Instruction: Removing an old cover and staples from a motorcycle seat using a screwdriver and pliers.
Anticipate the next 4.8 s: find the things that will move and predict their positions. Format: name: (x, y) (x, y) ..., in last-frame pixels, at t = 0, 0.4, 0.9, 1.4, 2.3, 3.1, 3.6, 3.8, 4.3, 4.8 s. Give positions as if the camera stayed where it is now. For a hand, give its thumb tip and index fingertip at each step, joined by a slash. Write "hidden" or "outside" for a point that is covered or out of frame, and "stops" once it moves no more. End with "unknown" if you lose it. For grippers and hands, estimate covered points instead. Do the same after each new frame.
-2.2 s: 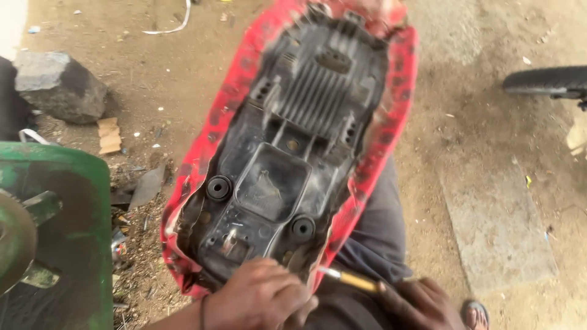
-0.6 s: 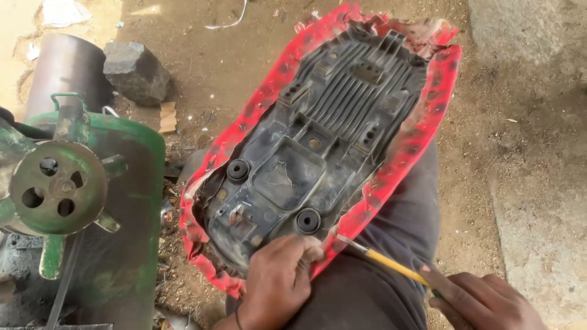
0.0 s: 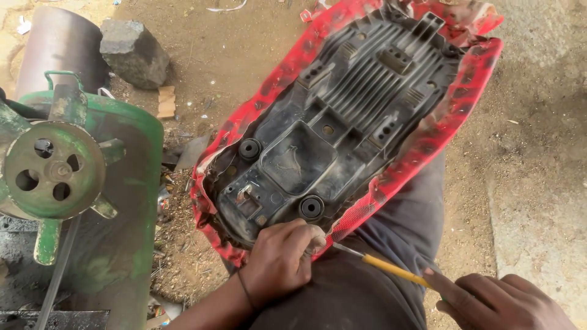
motorcycle seat with black plastic base: (328, 133) (316, 130) (310, 135) (282, 127) (262, 129) (266, 128) (270, 127) (271, 124) (272, 129) (271, 130)
red patterned seat cover: (381, 191) (368, 184) (376, 182) (348, 184) (345, 187) (292, 205) (322, 190) (325, 182) stops
yellow screwdriver with green handle: (404, 273) (410, 228) (291, 241) (242, 283) (254, 189) (343, 160) (372, 266) (373, 263) (378, 277) (373, 281)
left hand: (305, 247)/(317, 236) (313, 252)/(295, 227) (289, 253)/(299, 247) (200, 270)/(203, 263) (262, 222)/(263, 206) (268, 221)/(265, 216) (284, 201)/(276, 205) (287, 199)/(283, 202) (284, 220)/(288, 209) (287, 225)/(289, 214)
right hand: (444, 312)/(427, 277) (395, 254)/(401, 221) (316, 262)/(306, 247) (289, 253)/(258, 228) (282, 217)/(270, 196) (312, 196)/(312, 184) (412, 313)/(401, 281) (416, 310)/(401, 276) (423, 289)/(418, 293) (416, 298)/(405, 294)

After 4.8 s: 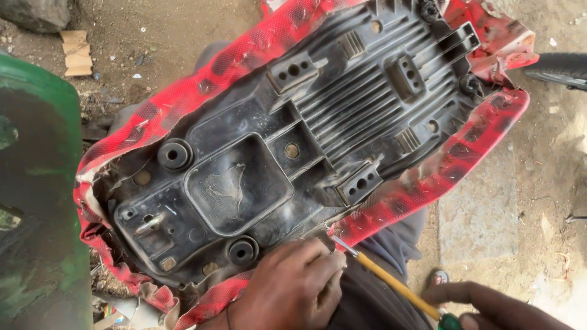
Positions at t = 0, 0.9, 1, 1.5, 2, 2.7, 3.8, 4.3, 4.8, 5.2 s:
red patterned seat cover: (376, 216) (377, 211) (379, 210) (376, 210) (370, 217) (377, 202) (382, 200) (378, 197) (385, 196) (386, 192)
yellow screwdriver with green handle: (404, 290) (372, 272) (375, 267) (407, 256) (469, 259) (390, 272) (423, 215) (434, 229) (424, 210) (415, 219)
left hand: (338, 277)/(340, 264) (339, 261)/(342, 252) (339, 263)/(342, 253) (344, 265)/(342, 257) (347, 264)/(341, 256) (343, 255)/(339, 250) (353, 245)/(347, 218) (346, 241)/(351, 224) (354, 245)/(353, 217) (367, 224)/(345, 206)
right hand: (457, 310)/(436, 299) (406, 318)/(389, 287) (404, 313)/(384, 280) (444, 314)/(428, 271) (477, 316)/(463, 289) (428, 319)/(404, 283) (473, 266)/(475, 251) (467, 278)/(454, 248) (443, 246)/(435, 210) (418, 253)/(428, 227)

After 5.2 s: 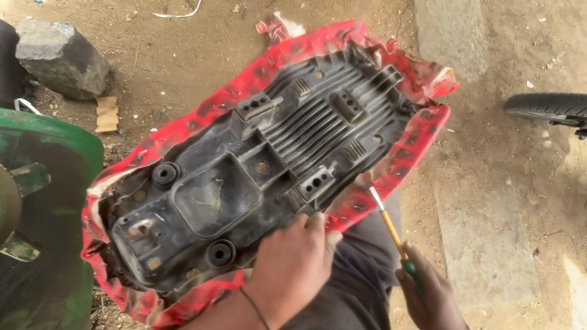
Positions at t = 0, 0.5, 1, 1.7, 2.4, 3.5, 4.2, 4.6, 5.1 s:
motorcycle seat with black plastic base: (263, 167) (266, 161) (266, 163) (266, 180) (267, 184) (256, 189) (262, 156) (252, 174) (246, 201)
red patterned seat cover: (353, 206) (357, 200) (360, 198) (336, 262) (360, 265) (376, 253) (368, 224) (362, 272) (365, 287)
yellow screwdriver with green handle: (395, 238) (440, 216) (417, 221) (466, 281) (444, 286) (437, 282) hidden hidden (425, 197)
left hand: (337, 235)/(319, 221) (333, 238)/(325, 223) (323, 240)/(325, 235) (306, 284)/(298, 259) (300, 306)/(296, 310) (347, 263)/(342, 258) (318, 232)/(327, 231) (317, 269)/(304, 272) (307, 310)/(304, 291)
right hand: (401, 273)/(408, 246) (480, 256)/(463, 224) (431, 256)/(428, 228) (484, 323)/(490, 292) (454, 326)/(447, 300) (446, 317)/(448, 294) unknown

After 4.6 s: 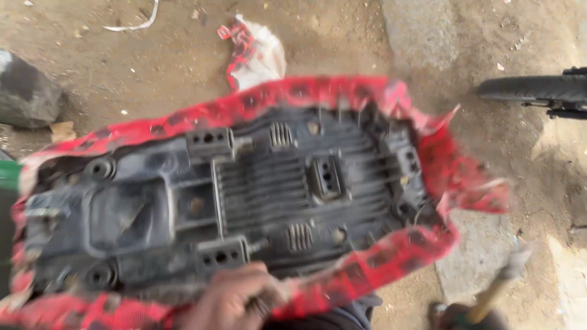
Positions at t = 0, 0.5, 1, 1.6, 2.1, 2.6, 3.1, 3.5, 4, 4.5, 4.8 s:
motorcycle seat with black plastic base: (216, 202) (210, 229) (212, 220) (215, 210) (214, 218) (213, 215) (217, 212) (223, 208) (223, 205) (251, 191) (260, 202)
red patterned seat cover: (330, 289) (333, 304) (337, 307) (338, 309) (178, 329) (175, 324) (168, 309) (170, 308) (177, 302) (187, 277) (210, 292)
yellow screwdriver with green handle: hidden (384, 208) (366, 203) (349, 233) (274, 276) (274, 282) (329, 255) (314, 255) (314, 290) (335, 258) (349, 259)
left hand: (283, 290)/(273, 294) outside/(278, 313) outside/(283, 329) outside/(301, 310) (295, 306)/(295, 299) (289, 308)/(296, 297) (284, 315)/(289, 312) outside/(299, 314) (319, 317)/(324, 303) outside/(298, 301) (361, 328)/(334, 314)

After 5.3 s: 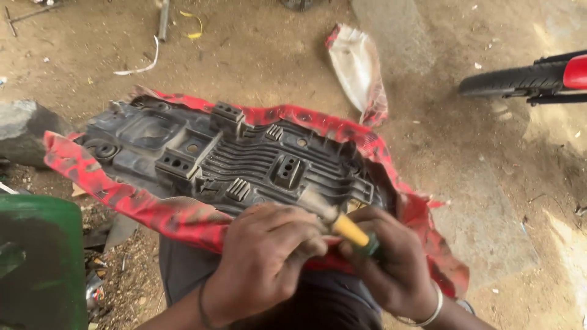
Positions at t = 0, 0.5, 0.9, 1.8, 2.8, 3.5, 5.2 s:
motorcycle seat with black plastic base: (229, 158) (241, 155) (249, 152) (275, 135) (249, 147) (248, 150) (261, 103)
red patterned seat cover: (197, 227) (202, 219) (213, 222) (244, 175) (238, 234) (279, 258) (311, 170)
yellow screwdriver with green handle: (349, 229) (345, 212) (352, 214) (465, 167) (402, 187) (386, 155) (337, 236)
left hand: (315, 248)/(315, 247) (351, 252)/(333, 247) (364, 249)/(345, 251) (359, 174)/(364, 173) (291, 304)/(284, 252) (278, 237)/(256, 209) (247, 201)/(252, 196)
right hand: (345, 249)/(343, 243) (369, 259)/(360, 254) (375, 261)/(373, 255) (400, 214)/(394, 209) (404, 226)/(406, 210) (377, 186)/(398, 165) (387, 230)/(375, 228)

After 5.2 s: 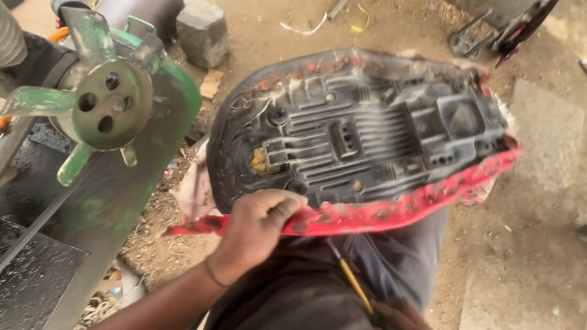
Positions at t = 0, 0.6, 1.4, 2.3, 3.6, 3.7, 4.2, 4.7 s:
motorcycle seat with black plastic base: (367, 138) (345, 140) (359, 144) (344, 141) (341, 149) (342, 153) (345, 153) (358, 153)
red patterned seat cover: (367, 218) (299, 230) (305, 211) (287, 199) (357, 232) (356, 237) (348, 234) (324, 229)
left hand: (299, 203)/(305, 202) (273, 203)/(279, 207) (273, 198)/(273, 189) (274, 181)/(260, 183) (346, 239)/(334, 224) (346, 234)/(334, 225) (346, 228)/(333, 219) (311, 213)/(321, 212)
right hand: (389, 320)/(379, 309) (314, 218)/(314, 214) (328, 205)/(326, 196) (309, 197)/(310, 201) (367, 229)/(357, 211) (362, 230)/(355, 216) (357, 230)/(356, 224) (334, 223)/(333, 223)

